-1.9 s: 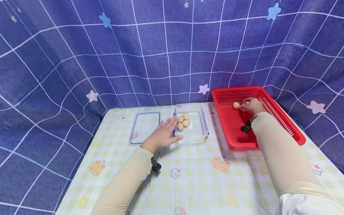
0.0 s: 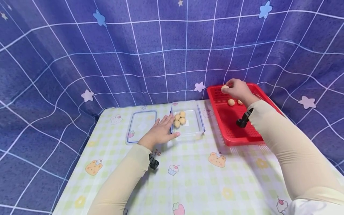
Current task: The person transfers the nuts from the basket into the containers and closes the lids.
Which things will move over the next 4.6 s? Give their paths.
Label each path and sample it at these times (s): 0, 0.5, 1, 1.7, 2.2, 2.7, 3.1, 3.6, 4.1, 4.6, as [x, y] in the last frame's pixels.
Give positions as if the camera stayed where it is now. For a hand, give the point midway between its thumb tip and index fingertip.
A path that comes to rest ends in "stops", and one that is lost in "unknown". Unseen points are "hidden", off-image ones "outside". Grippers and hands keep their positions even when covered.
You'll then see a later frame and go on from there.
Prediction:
tan walnut: [225, 89] [219, 89] [209, 92] [195, 95] [188, 98] [185, 107] [185, 113] [184, 118] [182, 123] [182, 124]
right hand: [221, 88] [215, 89] [205, 92] [191, 95] [184, 98] [182, 106] [181, 112] [180, 118] [179, 123] [179, 125]

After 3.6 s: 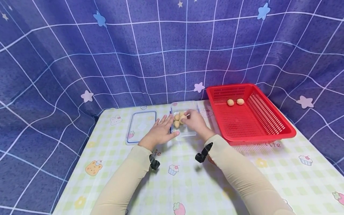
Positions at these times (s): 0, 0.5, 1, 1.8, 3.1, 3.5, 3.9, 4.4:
tan walnut: [183, 118] [182, 123] [182, 124] stops
right hand: [179, 118] [178, 123] [179, 125] [178, 125] [199, 90] [210, 85] [216, 86] [224, 91]

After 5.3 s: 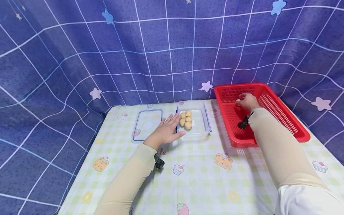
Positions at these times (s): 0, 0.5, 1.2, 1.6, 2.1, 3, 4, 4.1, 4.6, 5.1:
tan walnut: [238, 102] [237, 103] [238, 101] [236, 97] [234, 93] [230, 89] [221, 88] [220, 88] [213, 88] [209, 91]
right hand: [235, 100] [233, 102] [234, 100] [233, 97] [231, 93] [227, 90] [218, 88] [216, 88] [210, 89] [206, 91]

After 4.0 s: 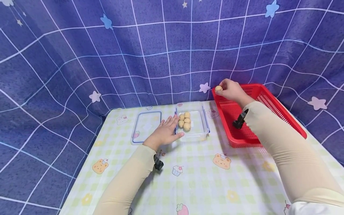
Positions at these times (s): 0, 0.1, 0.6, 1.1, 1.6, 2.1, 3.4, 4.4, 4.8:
tan walnut: [218, 89] [217, 89] [211, 90] [206, 93] [201, 94] [198, 98] [193, 107] [192, 113] [192, 114]
right hand: [216, 89] [214, 89] [208, 90] [203, 92] [198, 94] [196, 97] [190, 109] [190, 112] [191, 115]

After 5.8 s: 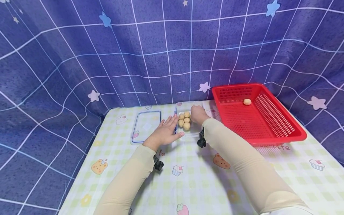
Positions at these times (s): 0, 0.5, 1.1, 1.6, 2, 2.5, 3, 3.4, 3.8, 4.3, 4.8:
tan walnut: [247, 102] [247, 102] [247, 102] [247, 102] [247, 102] [246, 102] [244, 99] [238, 93] [236, 89] [230, 88] [224, 88]
right hand: [191, 115] [190, 111] [206, 80] [230, 83] [239, 91] [243, 100] [240, 100] [234, 92] [231, 88] [226, 87] [221, 87]

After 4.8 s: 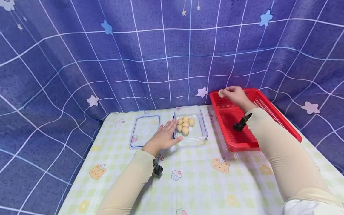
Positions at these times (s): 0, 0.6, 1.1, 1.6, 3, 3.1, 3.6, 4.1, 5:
tan walnut: [221, 93] [212, 97] [208, 99] [202, 102] [191, 119] [191, 119] hidden hidden hidden
right hand: [218, 92] [209, 96] [206, 98] [199, 101] [187, 115] [187, 116] [189, 124] [188, 128] [188, 127]

